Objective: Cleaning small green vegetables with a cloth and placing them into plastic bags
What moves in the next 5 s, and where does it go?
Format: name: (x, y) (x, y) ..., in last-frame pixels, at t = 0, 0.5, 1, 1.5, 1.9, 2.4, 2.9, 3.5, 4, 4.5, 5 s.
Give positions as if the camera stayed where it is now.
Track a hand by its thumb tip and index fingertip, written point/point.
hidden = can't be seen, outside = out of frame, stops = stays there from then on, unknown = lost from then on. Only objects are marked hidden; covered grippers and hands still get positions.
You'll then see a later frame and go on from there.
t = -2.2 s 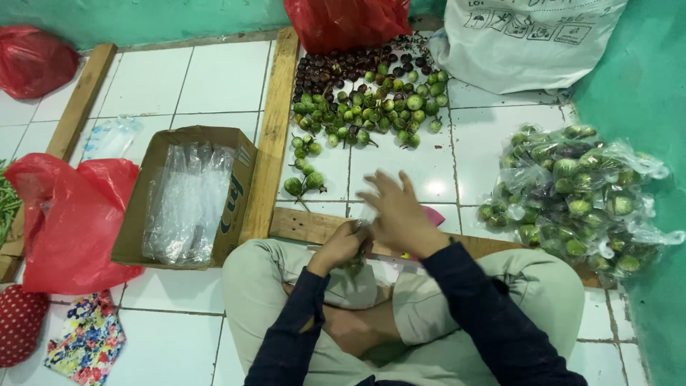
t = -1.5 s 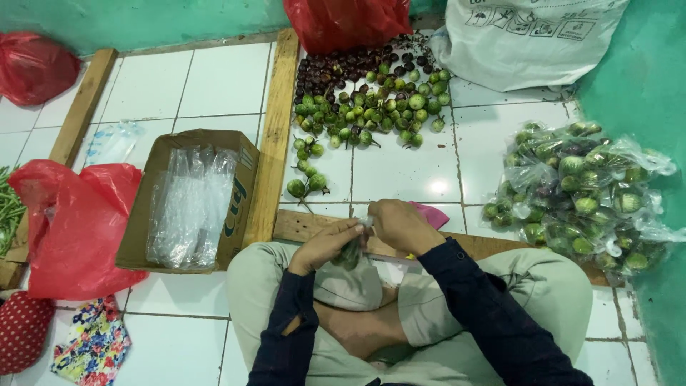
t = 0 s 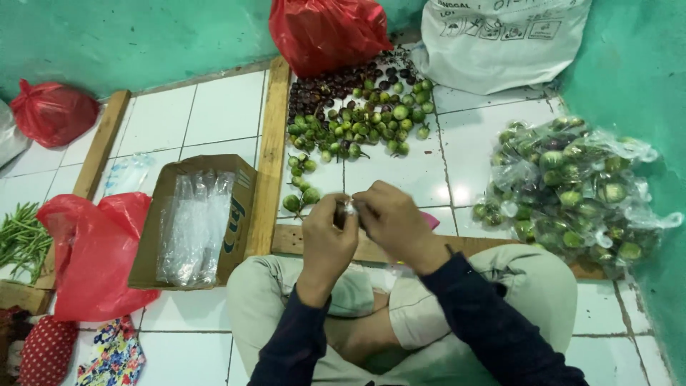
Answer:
small clear plastic bag of green eggplants: (344, 217) (400, 218) (591, 207) (609, 233) (618, 234) (618, 234) hidden hidden hidden hidden hidden
pink cloth with yellow markings: (428, 222) (428, 222) (428, 222) (428, 222) (428, 222) (428, 222) (428, 222) (351, 216) (351, 212) (348, 203) (344, 194)
left hand: (349, 207)/(351, 201) (388, 214)/(397, 191) (581, 203)/(572, 179) (609, 245)/(598, 228) (619, 233)/(607, 210) (462, 231)/(458, 221) (347, 246)/(346, 237) (337, 212)/(335, 208) (338, 207)/(333, 205) (334, 199)/(330, 198) (313, 169)/(308, 160)
right hand: (358, 205)/(348, 200) (394, 208)/(399, 207) (628, 170)/(622, 172) (640, 225)/(644, 231) (657, 258)/(665, 257) (486, 208)/(492, 199) (377, 241)/(377, 229) (355, 226)/(353, 209) (356, 219)/(355, 205) (352, 213)/(351, 196) (349, 203)/(347, 189)

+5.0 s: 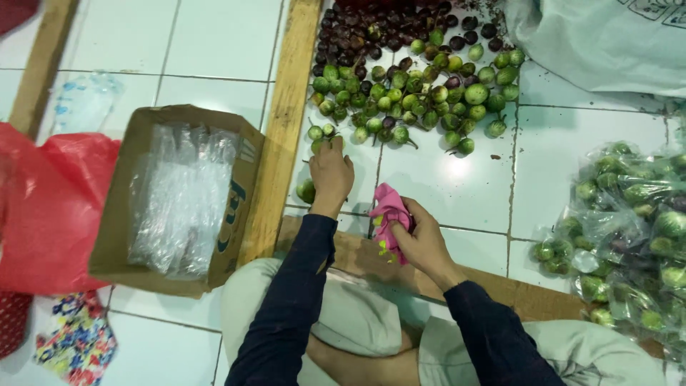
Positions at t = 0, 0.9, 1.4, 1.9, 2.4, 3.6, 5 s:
pink cloth with yellow markings: (390, 218) (406, 223) (416, 246) (447, 228) (412, 224) (409, 251) (397, 248)
small round green eggplant: (334, 142) hidden hidden (395, 205) hidden hidden hidden
left hand: (343, 156)/(338, 142) (400, 248)/(403, 214) (395, 269)/(399, 242) (391, 213)/(395, 198) (400, 225)/(402, 207) (401, 249)/(401, 231) (405, 255)/(399, 240)
right hand: (391, 226)/(390, 202) (404, 217)/(400, 210) (430, 244)/(416, 240) (470, 231)/(447, 226) (420, 218)/(409, 214) (405, 245)/(405, 242) (393, 243)/(392, 236)

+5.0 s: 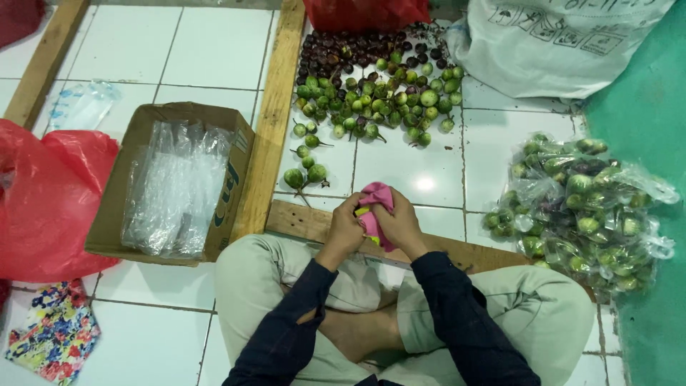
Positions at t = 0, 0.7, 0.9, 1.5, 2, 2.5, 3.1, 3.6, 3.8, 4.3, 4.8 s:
pink cloth with yellow markings: (374, 208) (362, 203) (368, 200) (365, 199) (390, 191) (384, 200) (376, 203) (401, 193) (382, 193) (379, 199) (366, 197)
left hand: (381, 215)/(375, 202) (362, 209)/(365, 200) (369, 212)/(366, 205) (362, 198)/(362, 191) (375, 201)/(365, 191) (379, 225)/(376, 212) (369, 210)/(371, 190) (371, 197)/(372, 180) (365, 194)/(364, 187) (368, 201)/(371, 186) (358, 197)/(356, 189)
right hand: (371, 203)/(369, 200) (357, 205)/(366, 183) (374, 194)/(374, 189) (360, 196)/(368, 177) (392, 173)/(383, 180) (382, 193)/(377, 187) (371, 193)/(368, 186) (409, 176)/(397, 185) (369, 177)/(370, 168) (381, 183)/(374, 185) (354, 198)/(366, 179)

